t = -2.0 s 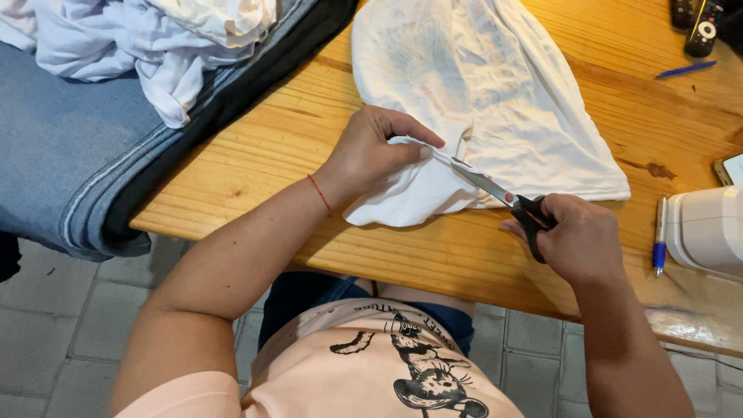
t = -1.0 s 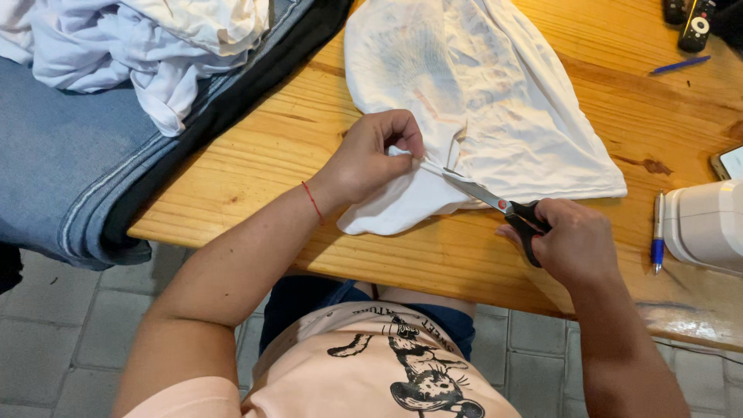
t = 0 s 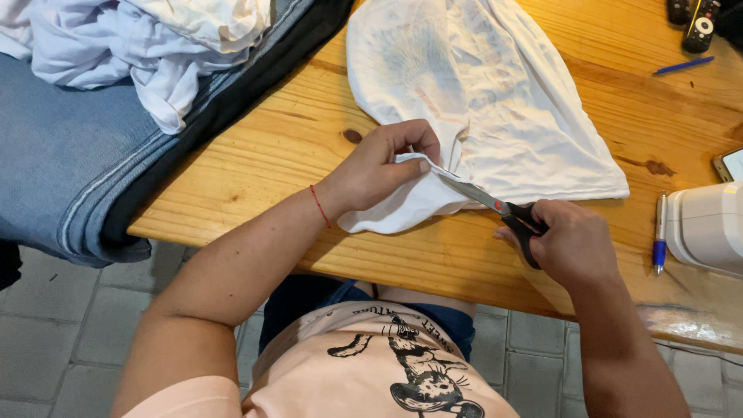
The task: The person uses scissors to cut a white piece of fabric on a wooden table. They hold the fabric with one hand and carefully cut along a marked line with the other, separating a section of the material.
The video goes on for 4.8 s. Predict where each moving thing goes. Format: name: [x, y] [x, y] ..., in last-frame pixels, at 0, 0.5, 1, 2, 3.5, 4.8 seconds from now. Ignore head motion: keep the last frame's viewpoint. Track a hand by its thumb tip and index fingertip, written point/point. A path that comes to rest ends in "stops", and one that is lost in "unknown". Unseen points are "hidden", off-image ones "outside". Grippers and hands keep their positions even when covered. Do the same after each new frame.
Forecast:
right hand: [499, 230]/[541, 232] [498, 232]/[538, 232] [484, 237]/[527, 231] [493, 235]/[537, 233] [497, 231]/[541, 230] [488, 232]/[533, 228]

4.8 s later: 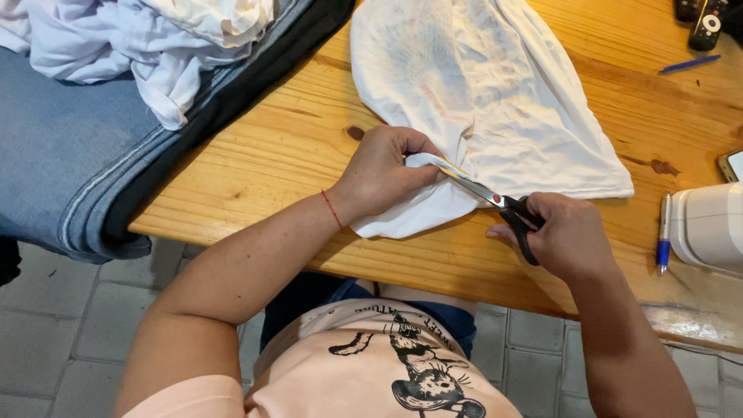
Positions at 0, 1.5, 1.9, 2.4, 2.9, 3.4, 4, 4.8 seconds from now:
black-handled scissors: [498, 200] [489, 197] [488, 196] [505, 193] [515, 193] [530, 197] [509, 201] [504, 204]
white printed T-shirt: [478, 104] [476, 104] [476, 104] [478, 104] [479, 101] [470, 91] [451, 111] [446, 114]
left hand: [438, 173]/[447, 166] [452, 184]/[452, 173] [446, 187]/[450, 173] [424, 157]/[416, 145] [438, 196]/[408, 209] [411, 113]/[390, 107] [430, 146]/[413, 139] [442, 179]/[435, 167]
right hand: [491, 231]/[537, 227] [484, 229]/[525, 218] [485, 221]/[525, 221] [501, 221]/[544, 221] [501, 223]/[549, 225] [510, 225]/[563, 231] [500, 225]/[540, 231] [493, 230]/[534, 232]

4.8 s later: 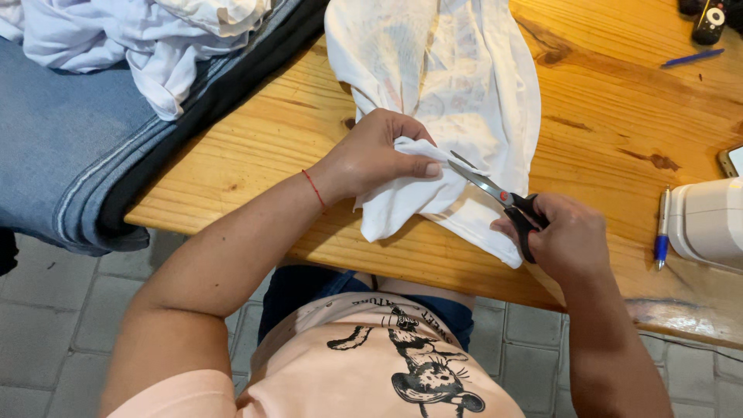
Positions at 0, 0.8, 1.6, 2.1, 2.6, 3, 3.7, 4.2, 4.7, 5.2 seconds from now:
black-handled scissors: [504, 197] [485, 195] [495, 198] [480, 188] [493, 189] [502, 187] [484, 169] [481, 163] [495, 164] [507, 159]
white printed T-shirt: [447, 104] [446, 106] [446, 104] [448, 105] [447, 103] [447, 101] [430, 83] [434, 77] [442, 85] [454, 81]
left hand: [442, 171]/[434, 159] [439, 178]/[443, 166] [441, 171]/[444, 158] [447, 178]/[451, 168] [438, 169]/[442, 152] [406, 173]/[394, 158] [365, 121]/[353, 108] [372, 112]/[384, 101] [430, 122]/[428, 109] [451, 117]/[456, 111]
right hand: [493, 224]/[534, 226] [480, 229]/[518, 223] [489, 228]/[528, 227] [475, 223]/[512, 211] [488, 214]/[528, 214] [497, 212]/[534, 212] [477, 196]/[524, 195] [476, 189]/[523, 188] [487, 192]/[532, 191] [500, 187]/[544, 183]

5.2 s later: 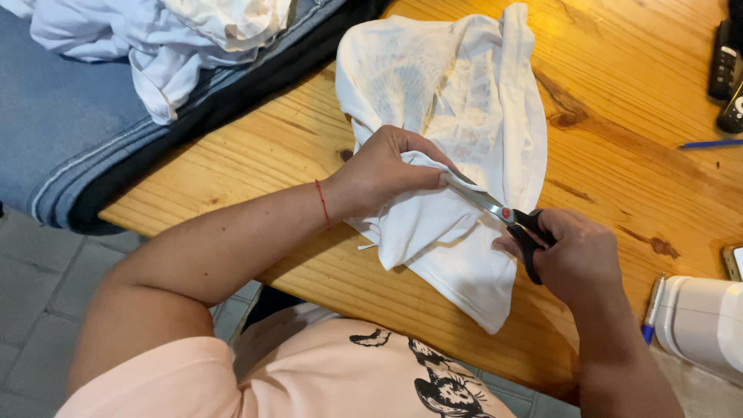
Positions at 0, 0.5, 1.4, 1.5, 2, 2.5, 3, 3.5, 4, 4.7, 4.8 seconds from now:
black-handled scissors: [506, 215] [498, 211] [491, 214] [491, 216] [491, 212] [480, 206] [489, 203] [488, 203] [483, 203] [505, 214] [504, 213]
white printed T-shirt: [455, 142] [452, 139] [451, 135] [448, 137] [447, 126] [447, 129] [446, 128] [445, 126] [445, 126] [445, 134] [446, 137]
left hand: [449, 178]/[455, 171] [444, 184]/[442, 174] [435, 190]/[438, 182] [442, 190]/[442, 183] [433, 186]/[436, 177] [437, 183]/[432, 178] [425, 180]/[427, 167] [427, 173]/[411, 158] [418, 176]/[406, 160] [381, 192]/[355, 213] [374, 229]/[354, 235]
right hand: [496, 242]/[542, 244] [495, 240]/[539, 236] [484, 250]/[530, 243] [487, 247]/[536, 240] [481, 238]/[525, 237] [481, 229]/[523, 228] [482, 223]/[530, 226] [483, 231]/[530, 229] [478, 237]/[529, 231] [494, 242]/[543, 244] [492, 241]/[540, 243]

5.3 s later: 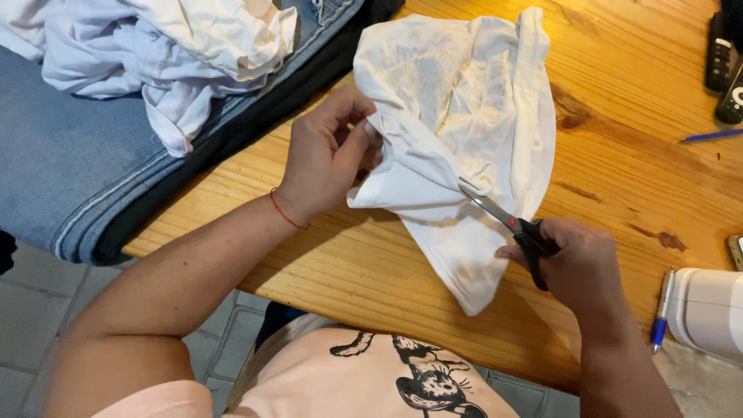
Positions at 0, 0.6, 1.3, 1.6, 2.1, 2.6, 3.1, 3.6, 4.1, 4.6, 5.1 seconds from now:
black-handled scissors: [513, 223] [508, 231] [507, 230] [507, 229] [501, 229] [490, 223] [495, 226] [484, 218] [494, 222] [486, 217] [493, 223]
left hand: [373, 127]/[380, 128] [440, 197]/[431, 165] [434, 184]/[428, 174] [440, 191]/[443, 158] [445, 196]/[441, 184] [442, 197]/[442, 188] [444, 198]/[443, 185] [443, 205]/[444, 196] [440, 192]/[441, 182] stops
right hand: [499, 253]/[550, 258] [497, 258]/[545, 265] [498, 256]/[546, 262] [497, 254]/[545, 260] [492, 255]/[540, 261] [485, 254]/[530, 251] [487, 254]/[537, 257] [477, 246]/[520, 235] [487, 251]/[530, 247] [478, 246]/[524, 241] [485, 252]/[532, 253]

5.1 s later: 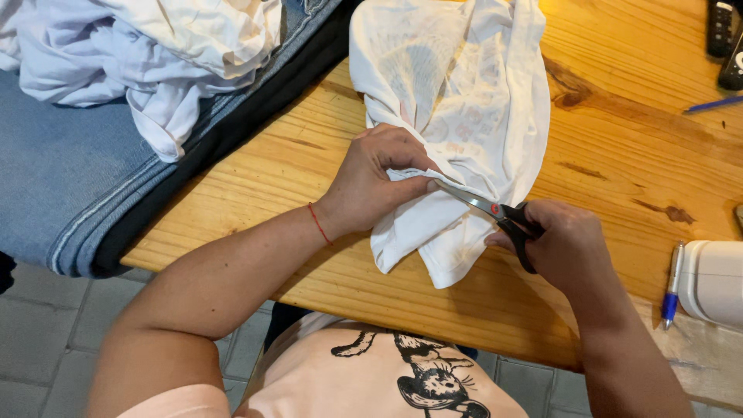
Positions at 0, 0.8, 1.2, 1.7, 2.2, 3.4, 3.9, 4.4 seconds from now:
black-handled scissors: [496, 209] [495, 209] [484, 205] [480, 205] [481, 199] [580, 150] [672, 131] [513, 66]
small white fabric piece: hidden hidden hidden hidden hidden [495, 210] [605, 175] [618, 177]
left hand: [441, 183]/[439, 174] [439, 185]/[437, 176] [441, 195]/[436, 188] [442, 198]/[443, 189] [442, 193]/[440, 185] [417, 184]/[418, 181] [412, 134]/[359, 154] [387, 22]/[390, 19]
right hand: [489, 239]/[537, 236] [488, 235]/[535, 234] [479, 234]/[522, 221] [477, 228]/[514, 221] [479, 222]/[509, 222] [544, 181]/[543, 171] [670, 127]/[676, 149] [484, 109]/[507, 107]

